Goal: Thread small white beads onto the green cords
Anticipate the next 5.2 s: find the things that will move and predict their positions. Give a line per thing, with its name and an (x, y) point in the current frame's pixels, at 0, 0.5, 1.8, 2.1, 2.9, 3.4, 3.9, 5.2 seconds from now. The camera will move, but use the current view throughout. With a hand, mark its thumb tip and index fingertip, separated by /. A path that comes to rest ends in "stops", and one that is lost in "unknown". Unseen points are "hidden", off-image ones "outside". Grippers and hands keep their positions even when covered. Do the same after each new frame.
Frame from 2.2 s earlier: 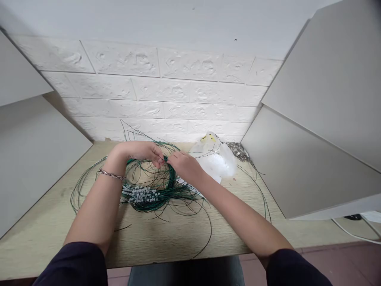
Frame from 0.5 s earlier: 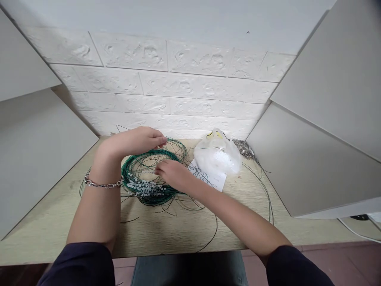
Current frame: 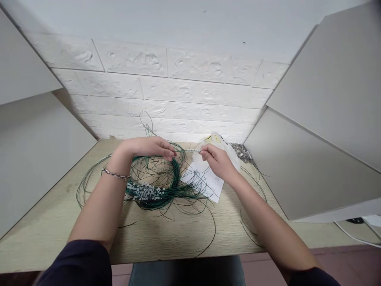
bunch of green cords with white beads: (185, 151) (175, 148) (208, 152) (218, 151) (213, 155) (212, 152) (171, 122) (171, 152)
right hand: (200, 153)/(199, 157) (177, 150)/(177, 150) (216, 155)/(214, 156) (220, 155)/(219, 152) (214, 159)/(212, 153) (218, 155)/(216, 155) (218, 156)/(217, 158) (179, 159)/(178, 149)

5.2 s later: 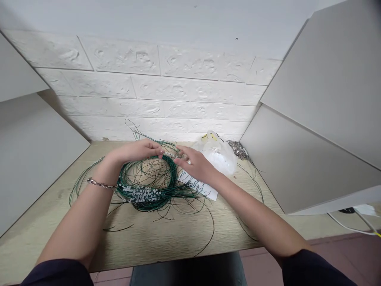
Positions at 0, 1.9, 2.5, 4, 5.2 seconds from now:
bunch of green cords with white beads: (167, 153) (132, 143) (157, 144) (153, 152) (171, 153)
left hand: (165, 152)/(161, 160) (136, 138)/(134, 129) (156, 142)/(162, 142) (154, 157)/(156, 164) (166, 153)/(166, 158)
right hand: (174, 159)/(174, 149) (238, 159)/(234, 162) (143, 195)/(150, 191) (156, 155)/(160, 156) (195, 162)/(196, 164)

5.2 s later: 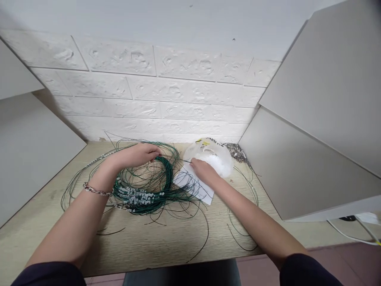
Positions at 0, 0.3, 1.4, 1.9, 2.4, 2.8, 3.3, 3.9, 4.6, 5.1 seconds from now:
bunch of green cords with white beads: (167, 156) (169, 162) (185, 156) (184, 157) (187, 157) (186, 159) (185, 158) (185, 158) (184, 161) (181, 161)
left hand: (161, 155)/(161, 160) (166, 163)/(166, 165) (184, 157)/(179, 161) (183, 157)/(178, 161) (186, 158)/(181, 163) (185, 160)/(179, 167) (184, 158)/(178, 165) (183, 159)/(177, 166) (182, 162)/(180, 167) (180, 161)/(177, 167)
right hand: (192, 165)/(192, 166) (180, 168)/(181, 170) (198, 158)/(196, 156) (208, 158)/(200, 152) (192, 160)/(193, 158) (194, 159)/(193, 158) (195, 159)/(195, 158) (200, 159)/(202, 160) (196, 160)/(196, 160) (202, 160)/(197, 155)

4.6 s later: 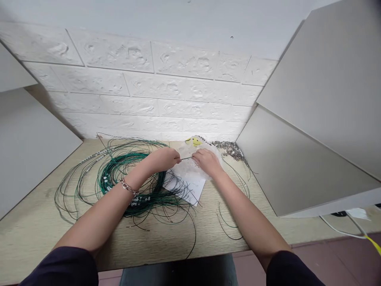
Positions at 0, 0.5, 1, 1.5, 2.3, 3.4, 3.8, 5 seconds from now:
bunch of green cords with white beads: (182, 159) (179, 158) (181, 158) (169, 150) (152, 139) (150, 158) (151, 155) (176, 155)
left hand: (179, 160)/(177, 165) (177, 158)/(174, 164) (179, 159)/(175, 165) (169, 150)/(167, 157) (144, 145)/(153, 149) (150, 163)/(149, 167) (148, 161)/(145, 165) (173, 157)/(171, 163)
right hand: (193, 158)/(193, 158) (199, 158)/(195, 153) (192, 158)/(193, 158) (197, 156)/(195, 157) (148, 180)/(147, 183) (152, 161)/(156, 164) (176, 158)/(177, 160) (202, 154)/(199, 151)

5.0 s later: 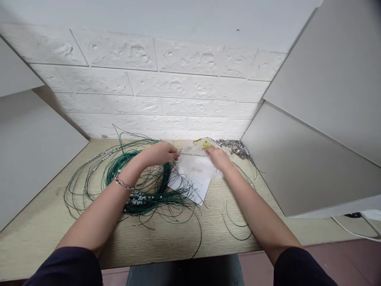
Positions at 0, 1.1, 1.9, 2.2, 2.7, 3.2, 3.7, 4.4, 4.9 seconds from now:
bunch of green cords with white beads: (180, 154) hidden (148, 135) (151, 145) (165, 158) (156, 155) (154, 152) (147, 151) (135, 150)
right hand: (207, 152)/(203, 150) (200, 154)/(200, 157) (159, 171)/(156, 175) (167, 169)/(168, 169) (203, 155)/(201, 158) (157, 161)/(160, 156) (172, 154)/(173, 155) (204, 156)/(201, 154) (212, 154)/(207, 152)

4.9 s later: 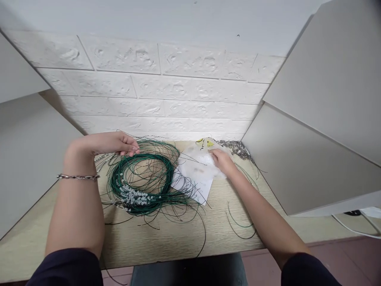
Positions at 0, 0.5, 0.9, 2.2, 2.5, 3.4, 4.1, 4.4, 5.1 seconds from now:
bunch of green cords with white beads: (139, 151) (140, 144) (142, 134) (145, 148) (159, 148) (151, 152) (164, 152) (161, 153) (170, 156)
left hand: (135, 153)/(135, 157) (144, 149)/(140, 153) (143, 139)/(143, 144) (145, 144)/(148, 151) (151, 151)/(147, 158) (146, 157)/(145, 160) (156, 158)/(155, 162) (154, 158)/(152, 163) (165, 162)/(164, 166)
right hand: (213, 155)/(209, 153) (180, 168)/(188, 171) (118, 174)/(134, 181) (158, 161)/(161, 163) (177, 147)/(177, 152) (157, 153)/(163, 156) (197, 151)/(196, 150) (202, 153)/(201, 153) (202, 154)/(200, 154)

